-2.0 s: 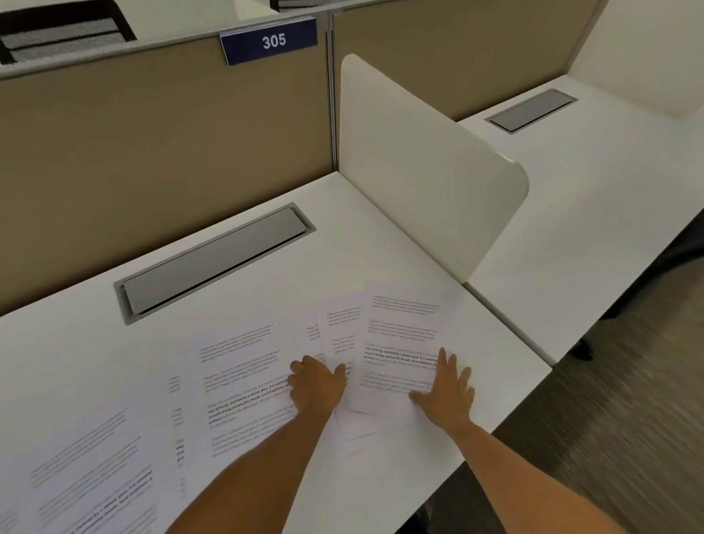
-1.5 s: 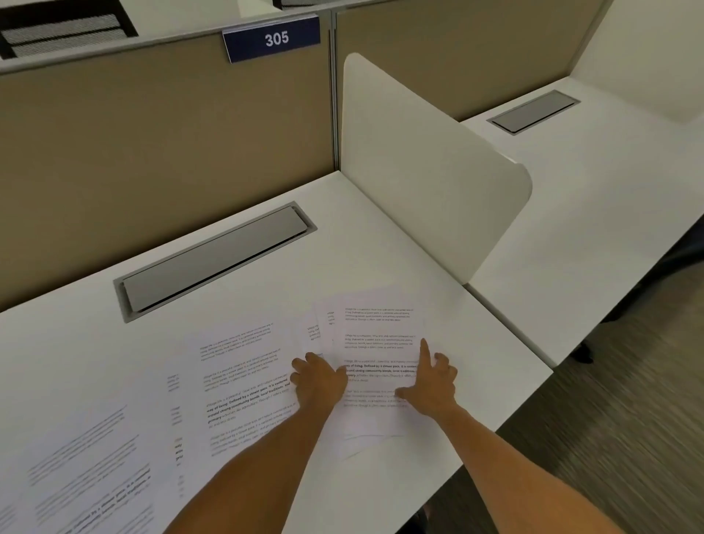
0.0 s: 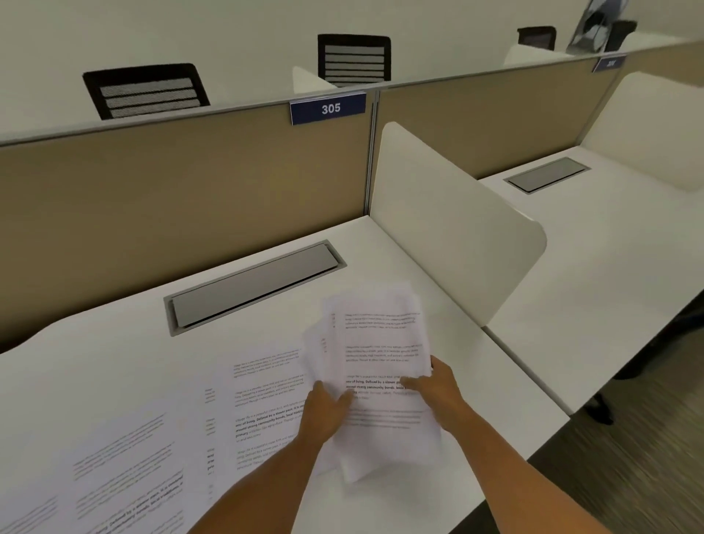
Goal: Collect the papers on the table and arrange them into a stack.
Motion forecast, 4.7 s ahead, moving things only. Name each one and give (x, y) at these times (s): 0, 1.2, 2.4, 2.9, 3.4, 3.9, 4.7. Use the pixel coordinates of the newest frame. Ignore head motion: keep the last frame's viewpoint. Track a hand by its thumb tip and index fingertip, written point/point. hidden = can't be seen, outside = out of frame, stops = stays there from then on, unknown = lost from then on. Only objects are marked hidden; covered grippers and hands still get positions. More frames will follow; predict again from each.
stack of printed white papers: (377, 380) (257, 411) (270, 412) (258, 430) (209, 447) (162, 479) (154, 494)
left hand: (354, 389)/(326, 385) (225, 423)/(211, 407) (240, 430)/(216, 426) (231, 460)/(224, 443) (165, 486)/(167, 452) (108, 511)/(95, 494) (118, 520)/(78, 532)
right hand: (400, 385)/(404, 363) (282, 406)/(292, 385) (292, 421)/(310, 412) (284, 448)/(283, 437) (242, 437)/(247, 421) (195, 468)/(197, 446) (187, 471)/(200, 446)

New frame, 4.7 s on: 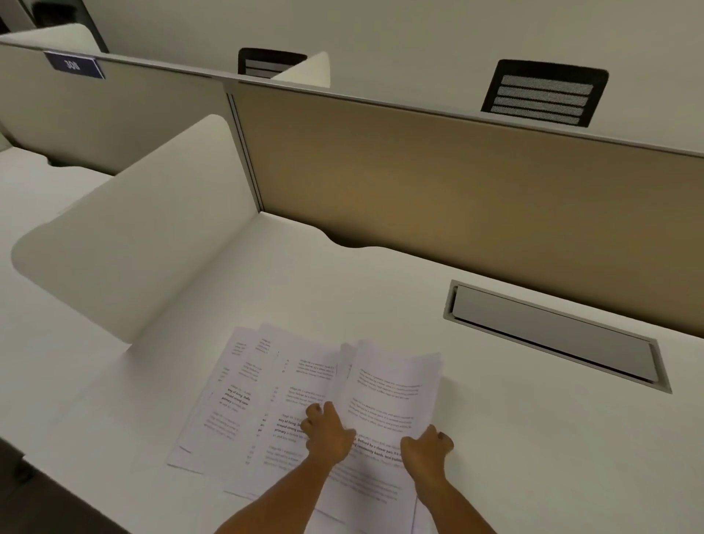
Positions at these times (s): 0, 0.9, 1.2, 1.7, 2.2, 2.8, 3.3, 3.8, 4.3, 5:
stack of printed white papers: (381, 435) (351, 440) (328, 436) (306, 435) (304, 434) (300, 432) (286, 406) (253, 400) (256, 405) (254, 407)
left hand: (354, 427)/(331, 407) (310, 428)/(309, 406) (284, 427)/(288, 415) (268, 424)/(253, 411) (270, 424)/(258, 417) (271, 422)/(268, 406) (257, 395)/(259, 378) (222, 381)/(225, 375) (235, 382)/(220, 383) (227, 394)/(226, 385)
right hand: (411, 447)/(423, 433) (372, 442)/(379, 429) (349, 436)/(356, 422) (329, 426)/(340, 421) (326, 435)/(343, 427) (326, 433)/(329, 424) (312, 405)/(322, 392) (277, 398)/(286, 388) (281, 400)/(305, 390) (278, 409)/(294, 394)

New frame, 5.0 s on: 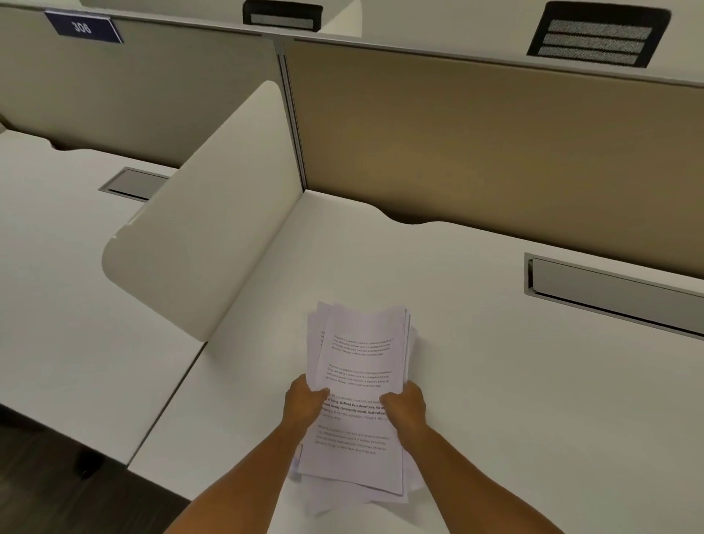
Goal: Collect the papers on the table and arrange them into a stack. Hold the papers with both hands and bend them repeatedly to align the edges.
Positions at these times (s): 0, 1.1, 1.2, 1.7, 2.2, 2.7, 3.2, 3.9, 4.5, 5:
stack of printed white papers: (357, 402) (440, 349) (460, 353) (521, 389) (550, 397) (565, 406) (573, 430) (573, 435) (573, 432) (578, 447)
left hand: (329, 391)/(321, 381) (405, 361)/(396, 331) (421, 362)/(411, 331) (483, 387)/(469, 353) (510, 385)/(497, 357) (521, 402)/(509, 374) (549, 422)/(524, 382) (553, 420)/(534, 379) (540, 421)/(523, 385) (546, 429)/(531, 398)
right hand: (387, 403)/(394, 386) (473, 364)/(481, 348) (490, 370)/(499, 353) (553, 417)/(564, 393) (593, 414)/(602, 391) (603, 430)/(611, 406) (616, 444)/(606, 411) (615, 447)/(607, 420) (621, 444)/(613, 418) (625, 456)/(616, 425)

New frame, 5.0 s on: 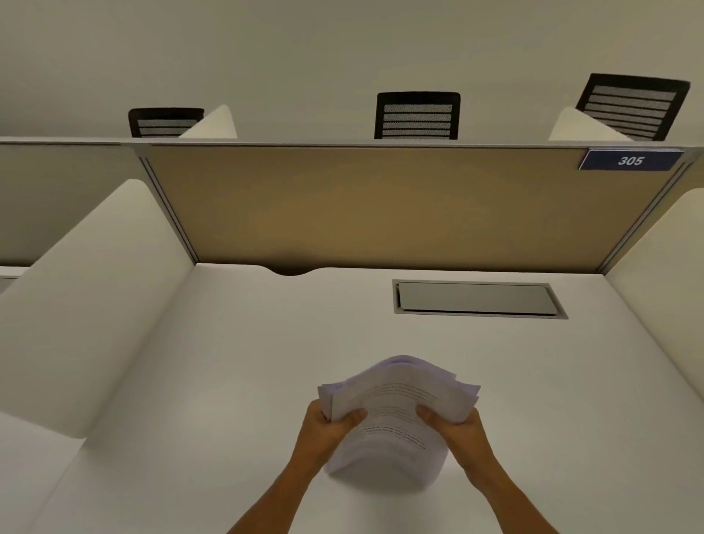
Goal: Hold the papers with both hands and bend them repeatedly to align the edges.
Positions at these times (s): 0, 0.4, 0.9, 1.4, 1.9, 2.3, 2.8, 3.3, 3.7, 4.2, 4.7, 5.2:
stack of printed white papers: (393, 418) (393, 425) (402, 405) (405, 423) (386, 438) (382, 401) (382, 408) (385, 404) (384, 401) (383, 391) (383, 392) (384, 398)
left hand: (366, 411)/(360, 391) (369, 423)/(364, 410) (361, 374)/(335, 308) (353, 392)/(356, 383) (338, 412)/(335, 403) (329, 407)/(326, 395) (334, 415)/(326, 401) (336, 417)/(328, 400) (335, 404)/(327, 393) (333, 396)/(327, 387) (324, 408)/(324, 398) (325, 412)/(326, 400)
right hand: (417, 413)/(420, 393) (414, 429)/(417, 412) (414, 393)/(416, 395) (432, 412)/(426, 408) (451, 429)/(447, 416) (440, 415)/(437, 407) (433, 417)/(435, 410) (432, 410)/(435, 402) (434, 409)/(435, 403) (434, 403)/(433, 396) (434, 402)/(433, 395) (436, 411)/(433, 403)

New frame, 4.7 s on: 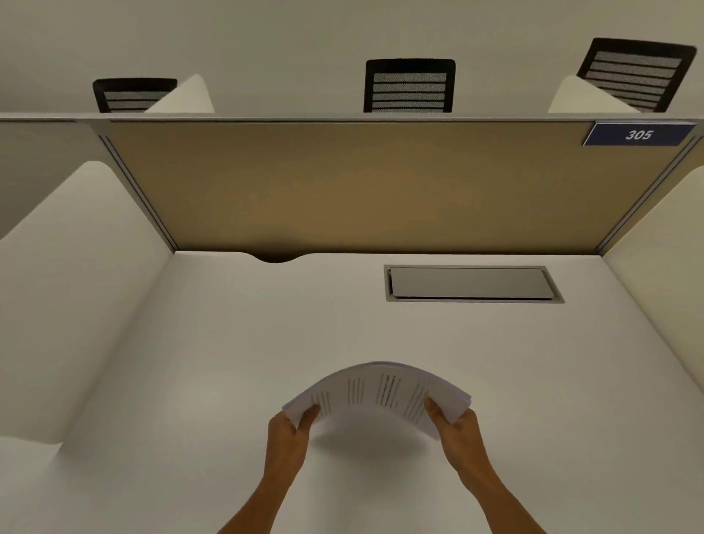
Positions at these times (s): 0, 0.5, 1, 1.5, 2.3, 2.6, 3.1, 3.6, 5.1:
stack of printed white papers: (374, 391) (375, 397) (374, 393) (380, 370) (369, 369) (372, 367) (366, 393) (364, 387) (372, 390)
left hand: (312, 409)/(312, 398) (313, 413)/(314, 400) (313, 423)/(314, 416) (316, 401)/(308, 383) (344, 352)/(343, 349) (341, 359)/(340, 353) (341, 393)/(335, 374) (338, 386)/(334, 367) (342, 402)/(342, 384)
right hand: (428, 400)/(427, 394) (430, 409)/(427, 400) (428, 413)/(426, 412) (440, 362)/(432, 355) (436, 317)/(421, 313) (412, 345)/(406, 345) (399, 379)/(398, 371) (399, 374)/(392, 374) (404, 390)/(396, 381)

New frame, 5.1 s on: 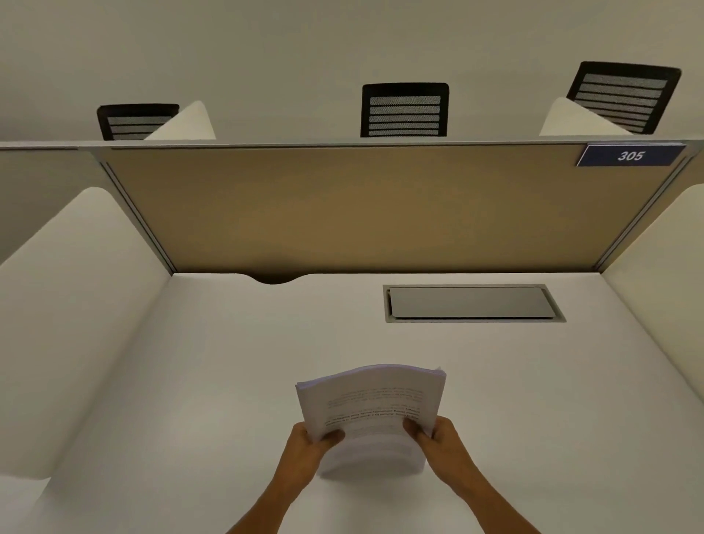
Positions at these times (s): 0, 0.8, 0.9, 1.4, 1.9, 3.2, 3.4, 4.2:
stack of printed white papers: (372, 418) (361, 409) (363, 412) (385, 425) (371, 419) (363, 415) stops
left hand: (342, 432)/(341, 413) (337, 418)/(327, 392) (326, 398)/(298, 357) (332, 379)/(331, 385) (321, 390)/(319, 388) (309, 421)/(306, 413) (310, 426)/(308, 413) (310, 428)/(315, 411)
right hand: (406, 418)/(397, 409) (400, 411)/(392, 410) (400, 405)/(394, 407) (392, 384)/(389, 394) (445, 407)/(437, 394) (415, 433)/(417, 424) (413, 432)/(415, 421) (416, 429)/(415, 416)

